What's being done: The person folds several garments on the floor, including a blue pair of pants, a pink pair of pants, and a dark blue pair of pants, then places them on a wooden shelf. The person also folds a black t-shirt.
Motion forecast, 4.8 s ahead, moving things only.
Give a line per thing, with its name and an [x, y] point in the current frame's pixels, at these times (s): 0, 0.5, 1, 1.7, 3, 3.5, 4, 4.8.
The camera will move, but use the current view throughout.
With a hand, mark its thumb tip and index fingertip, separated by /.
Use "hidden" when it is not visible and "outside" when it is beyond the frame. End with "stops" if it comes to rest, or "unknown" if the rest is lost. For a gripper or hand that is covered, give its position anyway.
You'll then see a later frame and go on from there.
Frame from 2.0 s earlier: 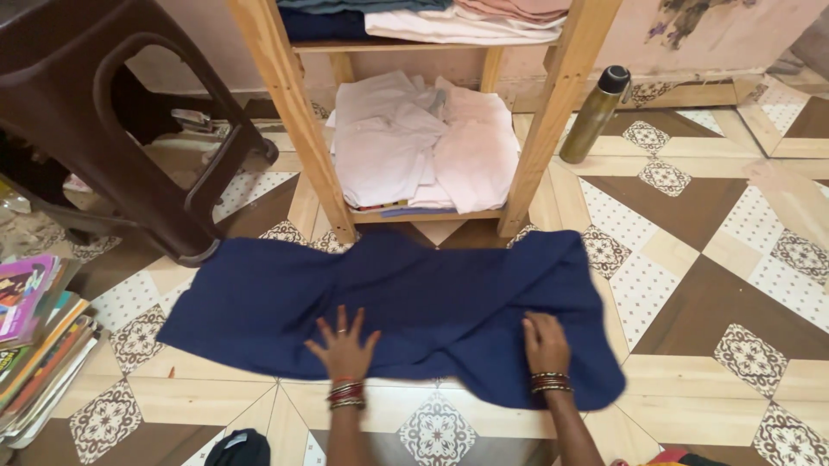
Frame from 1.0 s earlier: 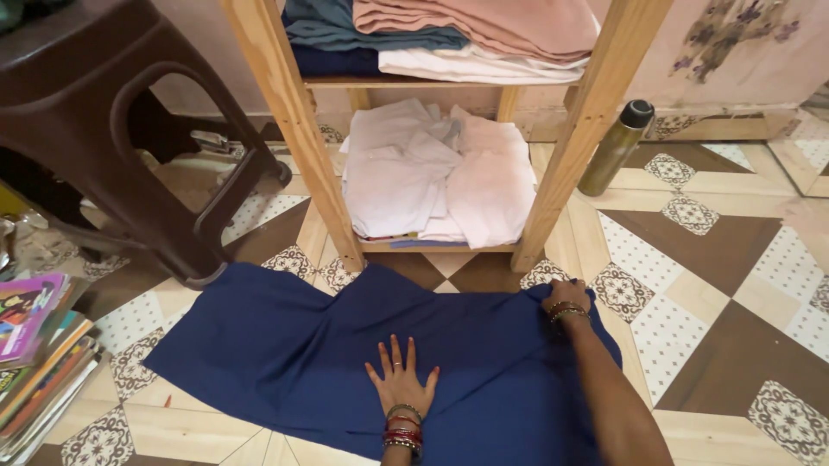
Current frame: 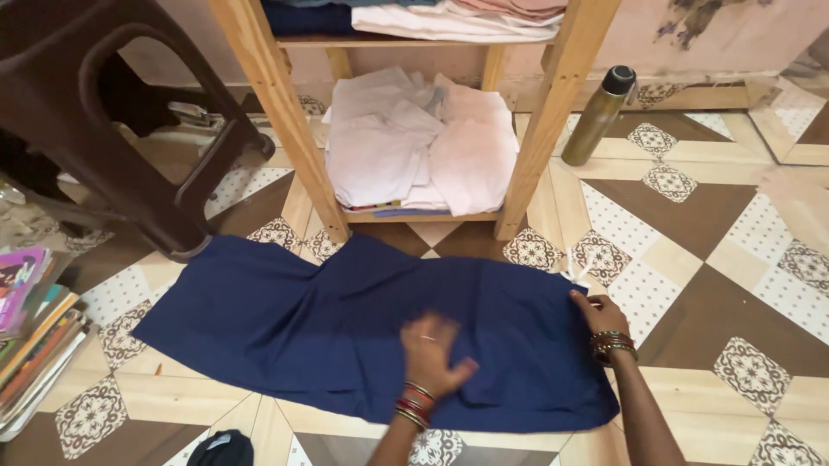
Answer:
navy blue drawstring pants: [389, 337] [387, 338] [405, 324] [438, 306] [469, 318] [470, 320] [466, 316] [472, 317]
left hand: [473, 367]/[452, 330] [533, 412]/[529, 404] [517, 413]/[511, 382] [459, 366]/[461, 361] [423, 376]/[424, 370] [426, 391]/[407, 382] [339, 352]/[309, 336] [274, 367]/[262, 385]
right hand: [574, 296]/[590, 304] [581, 295]/[597, 295] [601, 275]/[626, 260] [609, 308]/[628, 295] [463, 379]/[460, 364] [475, 386]/[479, 370] [516, 337]/[536, 311] [388, 383]/[399, 339]

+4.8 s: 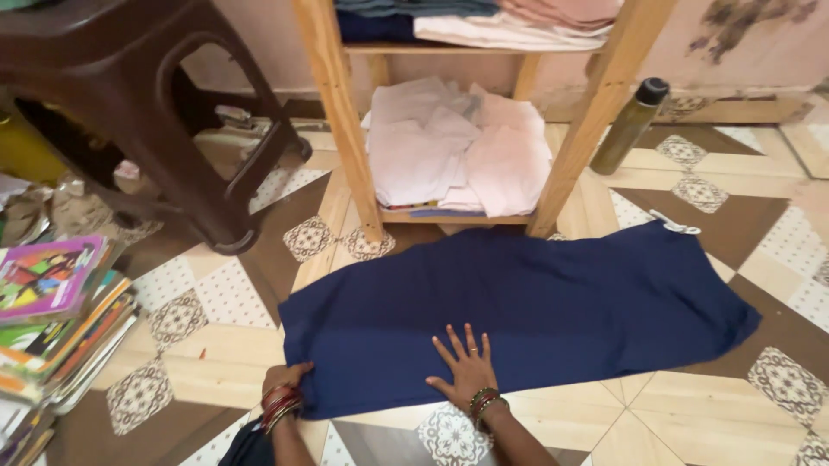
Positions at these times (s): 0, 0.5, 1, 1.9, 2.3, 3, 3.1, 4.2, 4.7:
navy blue drawstring pants: [505, 317] [489, 324] [553, 312] [551, 316] [552, 318] [525, 338] [528, 331] [532, 333] [518, 341]
left hand: [311, 359]/[298, 377] [269, 353]/[261, 349] [454, 308]/[430, 252] [416, 327]/[395, 334] [412, 325]/[399, 335] [365, 317]/[344, 318] [412, 304]/[384, 295] [375, 342]/[359, 352] [378, 323]/[361, 311]
right hand: [425, 377]/[434, 335] [399, 394]/[411, 352] [526, 305]/[493, 301] [522, 328]/[543, 299] [475, 338]/[493, 311] [454, 345]/[468, 326] [507, 327]/[523, 315] [443, 361]/[444, 328] [469, 331]/[445, 317]

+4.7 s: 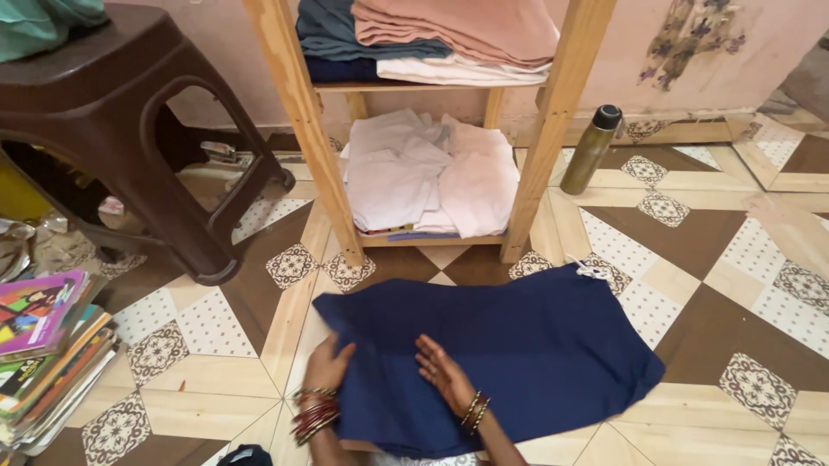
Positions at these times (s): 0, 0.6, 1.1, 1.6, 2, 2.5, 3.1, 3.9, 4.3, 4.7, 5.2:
navy blue drawstring pants: [492, 356] [532, 354] [529, 352] [530, 354] [532, 349] [523, 355] [521, 357] [488, 358] [460, 360] stops
left hand: [356, 343]/[340, 331] [464, 338]/[450, 331] [449, 357]/[433, 335] [452, 357]/[436, 336] [468, 359]/[444, 334] [515, 368]/[489, 335] [515, 375]/[490, 342] [434, 341]/[445, 327] [407, 345]/[428, 347] [426, 358]/[435, 356] [436, 363]/[438, 352]
right hand: [443, 348]/[423, 335] [490, 349]/[498, 332] [503, 365]/[521, 353] [515, 359]/[526, 329] [483, 352]/[499, 325] [623, 340]/[657, 330] [606, 343]/[630, 342] [513, 341]/[520, 309] [432, 395]/[439, 373] [466, 429]/[467, 403] [485, 300]/[489, 299]

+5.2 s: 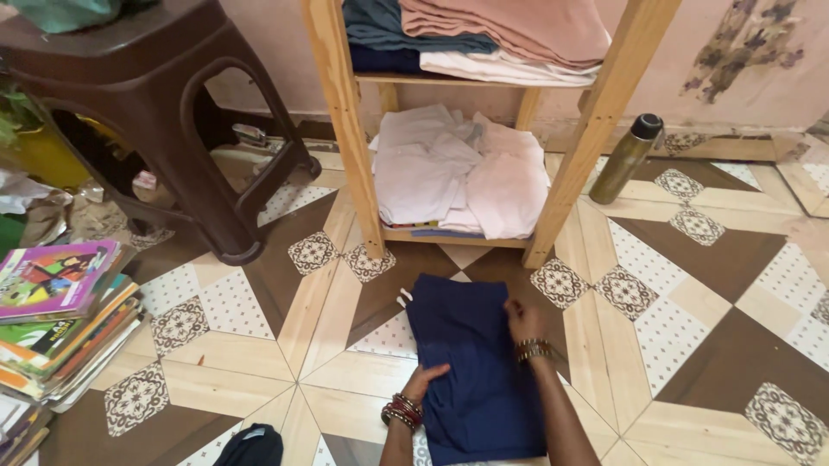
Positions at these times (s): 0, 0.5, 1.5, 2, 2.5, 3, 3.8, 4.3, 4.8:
navy blue drawstring pants: [474, 369] [477, 355] [484, 362] [475, 379] [475, 368] [475, 359] [471, 376] [478, 336] [475, 312]
left hand: [446, 366]/[449, 355] [445, 372]/[447, 360] [453, 372]/[426, 355] [475, 335]/[467, 320] [440, 330]/[425, 313] [412, 330]/[386, 334] [416, 365]/[400, 354] [422, 312]/[410, 295] [422, 303]/[404, 287]
right hand: [501, 306]/[504, 306] [517, 274]/[527, 268] [503, 355]/[523, 343] [504, 369]/[514, 373] [542, 336]/[549, 340] [525, 343]/[563, 353] [517, 379]/[535, 346] [530, 331]/[546, 300] [527, 322]/[538, 289]

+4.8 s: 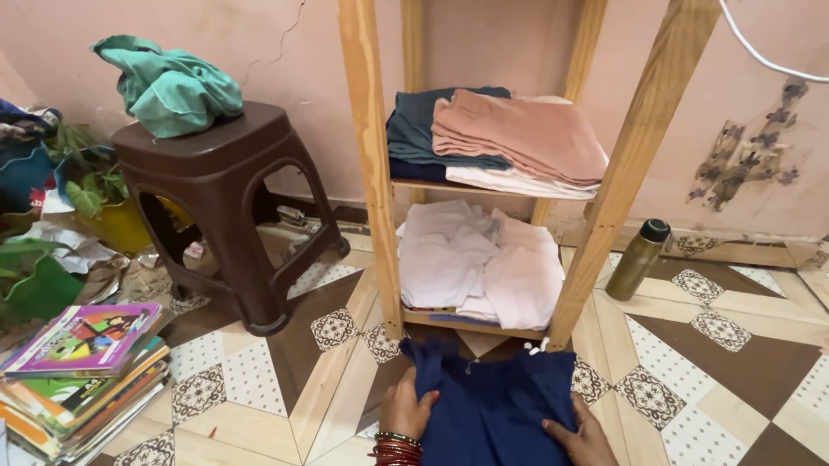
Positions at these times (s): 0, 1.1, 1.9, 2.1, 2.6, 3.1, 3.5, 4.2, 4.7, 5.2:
navy blue drawstring pants: [490, 408] [491, 246] [476, 262] stops
black printed t-shirt: outside outside outside outside outside outside [358, 431] [391, 431] [421, 448] [427, 463]
left hand: [437, 393]/[421, 374] [431, 227]/[425, 205] [457, 263]/[439, 245] [449, 326]/[434, 313] [291, 447]/[247, 453] [327, 408]/[321, 411] [472, 432]/[456, 416] [472, 440]/[465, 439] [375, 443]/[341, 424] [352, 431]/[334, 418]
right hand: [543, 424]/[555, 389] [539, 253]/[563, 224] [502, 278]/[522, 262] [496, 332]/[511, 324] [420, 443]/[419, 431] [410, 456]/[412, 437] [470, 422]/[477, 435] [521, 401]/[549, 399] [484, 449]/[508, 438] [494, 424]/[509, 412]

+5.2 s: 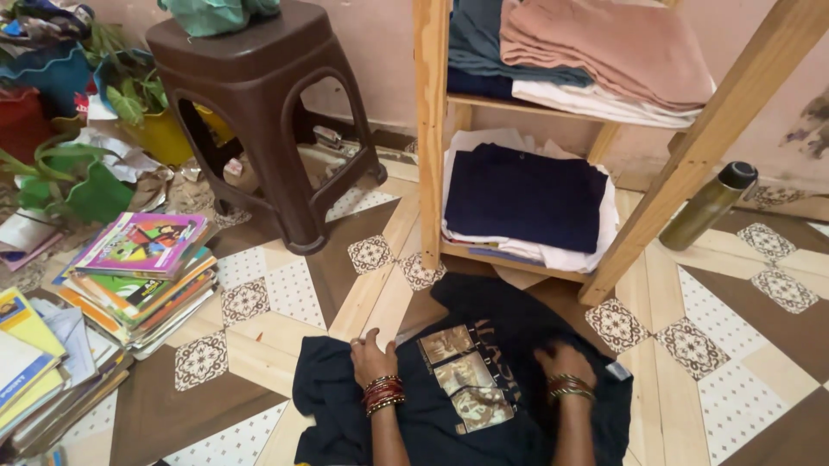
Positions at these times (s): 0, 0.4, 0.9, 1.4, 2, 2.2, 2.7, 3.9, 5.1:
black printed t-shirt: [466, 382] [461, 388] [489, 407] [487, 416] [492, 417] [502, 412] [532, 410] [531, 416] [538, 423]
left hand: [395, 347]/[378, 334] [428, 366]/[427, 355] [514, 372]/[507, 359] [527, 378]/[521, 365] [508, 392]/[520, 369] [494, 376]/[515, 344] [501, 353]/[508, 342] [507, 346]/[507, 332] [485, 376]/[487, 362]
right hand: [534, 354]/[549, 345] [514, 346]/[531, 340] [568, 344]/[576, 346] [522, 369]/[541, 356] [575, 353]/[586, 359] [663, 355]/[670, 367] [733, 379]/[734, 385] [699, 361]/[711, 373] [753, 398]/[766, 403]

